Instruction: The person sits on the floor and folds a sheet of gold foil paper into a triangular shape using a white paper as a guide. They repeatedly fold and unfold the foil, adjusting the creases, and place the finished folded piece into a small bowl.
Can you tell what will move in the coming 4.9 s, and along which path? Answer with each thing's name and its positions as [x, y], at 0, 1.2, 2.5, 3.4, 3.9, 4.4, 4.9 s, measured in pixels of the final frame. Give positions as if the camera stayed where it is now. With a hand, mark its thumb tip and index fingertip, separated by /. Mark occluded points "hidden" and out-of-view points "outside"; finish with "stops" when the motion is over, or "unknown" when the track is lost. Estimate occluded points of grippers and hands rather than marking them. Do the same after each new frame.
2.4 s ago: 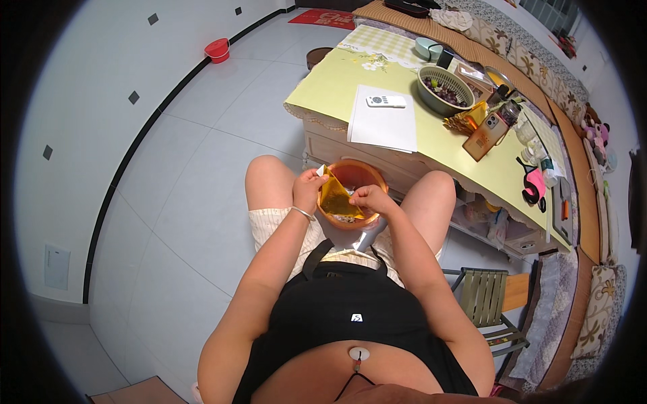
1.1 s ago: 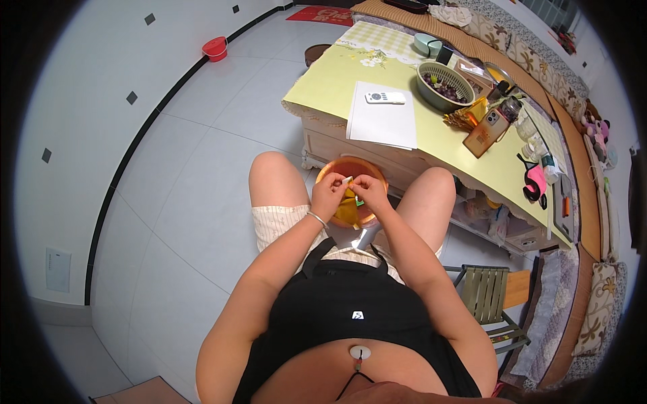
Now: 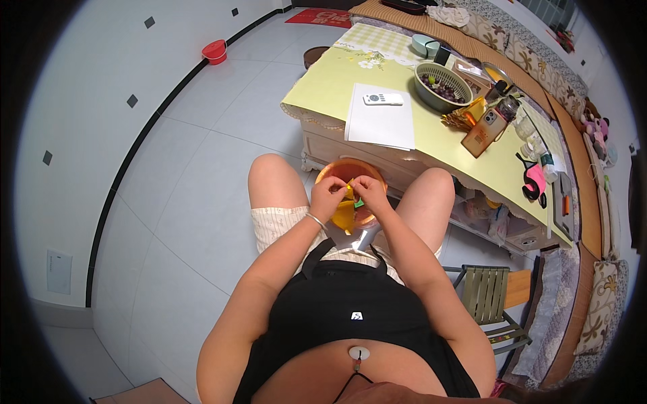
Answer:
gold foil triangle: [345, 212] [346, 209] [329, 183] [332, 186] [330, 188] [330, 189] [349, 180]
left hand: [345, 188]/[344, 187] [346, 190]/[345, 191] [305, 169]/[307, 168] [310, 169]/[311, 169] [308, 168]/[309, 167] [308, 169]/[309, 169] [319, 175]/[318, 172]
right hand: [350, 183]/[350, 188] [352, 180]/[352, 186] [360, 186]/[354, 176] [360, 190]/[360, 190] [356, 197]/[358, 199] [357, 196]/[358, 201] [375, 170]/[375, 174]

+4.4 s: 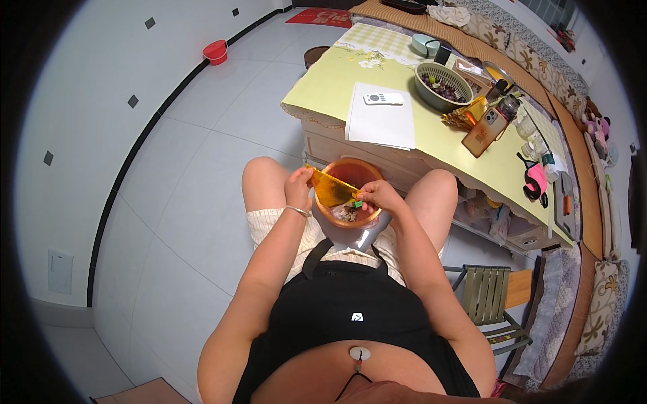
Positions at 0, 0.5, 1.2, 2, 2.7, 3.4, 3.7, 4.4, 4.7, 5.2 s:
gold foil triangle: [332, 189] [351, 179] [388, 174] [465, 92] [472, 109] stops
left hand: [310, 169]/[311, 169] [320, 175]/[320, 172] [352, 173]/[352, 172] [442, 99]/[441, 99] [458, 115]/[457, 120] [357, 155]/[364, 133] [358, 150]/[365, 130] [360, 146]/[363, 135] [360, 147]/[363, 135] [365, 137]/[366, 134]
right hand: [358, 196]/[359, 201] [377, 169]/[376, 174] [415, 160]/[414, 161] [440, 161]/[432, 157] [427, 159]/[425, 156] [404, 158]/[401, 155] [393, 140]/[390, 137] [385, 101]/[382, 91] [391, 99]/[386, 89] [388, 101]/[391, 86]

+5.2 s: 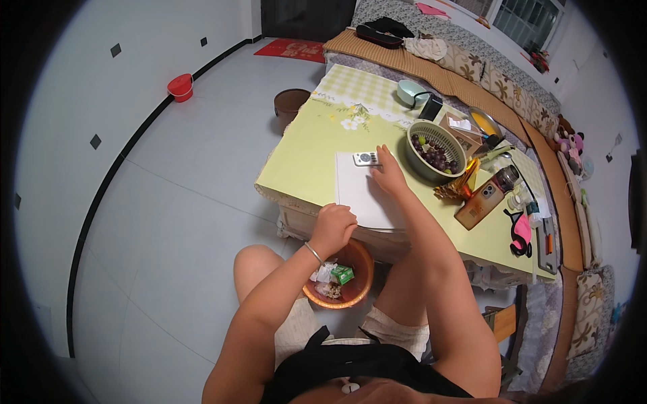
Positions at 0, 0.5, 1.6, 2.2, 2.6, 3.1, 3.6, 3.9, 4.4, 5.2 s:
left hand: [353, 226]/[354, 223] [356, 201]/[351, 203] [340, 193]/[334, 177] [338, 195]/[336, 180] [339, 194]/[340, 188] [339, 194]/[339, 188] [359, 210]/[364, 195] [366, 232]/[369, 199] [333, 193]/[330, 178] [335, 179]/[334, 176]
right hand: [373, 170]/[377, 151] [403, 207]/[399, 193] [398, 190]/[400, 192] [400, 190]/[401, 191] [396, 191]/[401, 192] [396, 190]/[401, 188] [398, 190]/[400, 189] [367, 222]/[374, 195] [402, 196]/[405, 188] [397, 194]/[401, 182]

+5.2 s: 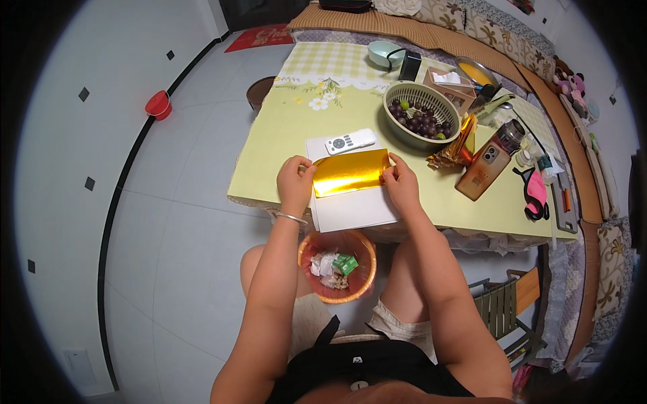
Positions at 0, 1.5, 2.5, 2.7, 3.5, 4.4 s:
left hand: [310, 170]/[308, 168] [322, 191]/[315, 195] [316, 182]/[317, 181] [311, 178]/[312, 177] [310, 177]/[312, 179] [311, 184]/[305, 188]
right hand: [384, 171]/[388, 156] [392, 171]/[393, 177] [392, 169]/[392, 161] [385, 177]/[385, 168] [385, 169]/[380, 170] [386, 177]/[387, 181]

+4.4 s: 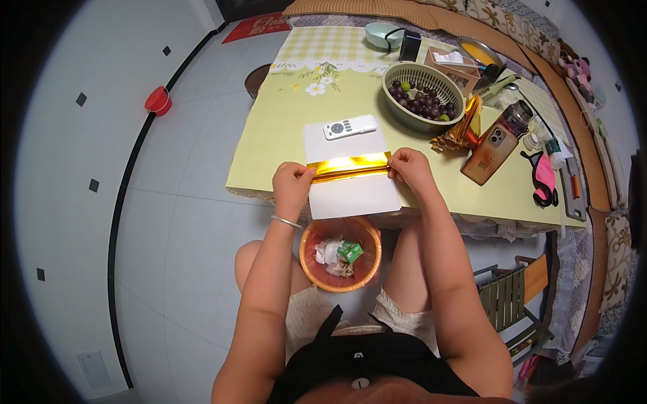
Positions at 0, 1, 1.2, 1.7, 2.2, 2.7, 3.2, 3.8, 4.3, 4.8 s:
left hand: [311, 171]/[305, 176] [314, 181]/[308, 183] [322, 175]/[332, 167] [338, 182]/[342, 166] [347, 206]/[323, 169] [359, 199]/[352, 171] [358, 179]/[356, 167] [362, 181]/[357, 169] [355, 174]/[355, 169] [333, 179]/[334, 177]
right hand: [389, 161]/[391, 166] [393, 170]/[396, 171] [395, 169]/[398, 163] [351, 201]/[347, 171] [365, 201]/[376, 161] [380, 174]/[384, 167] [403, 153]/[385, 158] [407, 154]/[394, 157] [372, 171]/[369, 153] [380, 165]/[375, 159]

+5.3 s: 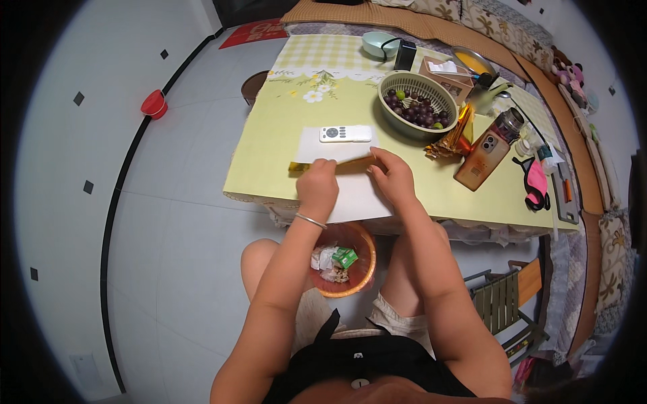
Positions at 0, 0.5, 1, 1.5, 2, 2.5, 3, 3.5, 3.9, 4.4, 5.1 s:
white-backed gold foil sheet: [342, 165] [314, 166] [342, 165] stops
white-backed gold foil sheet: [354, 188] [356, 178] [353, 190] [344, 191] [347, 196] [346, 189] [356, 185] [357, 181] [362, 182] [367, 185] [363, 197]
left hand: [331, 169]/[334, 166] [307, 168]/[312, 165] [366, 225]/[348, 184] [332, 218]/[335, 213] [328, 208]/[324, 203] [321, 201]/[312, 182] [360, 224]/[339, 182] [361, 222]/[339, 180] [360, 222]/[342, 178] [356, 225]/[351, 181] [342, 222]/[324, 177]
right hand: [370, 169]/[371, 153] [357, 175]/[361, 140] [379, 195]/[371, 183] [372, 216]/[366, 208] [370, 200]/[371, 197] [360, 176]/[369, 174] [368, 169]/[373, 161] [365, 163]/[373, 160] [365, 162]/[373, 160] [367, 165]/[372, 153] [344, 203]/[356, 165]

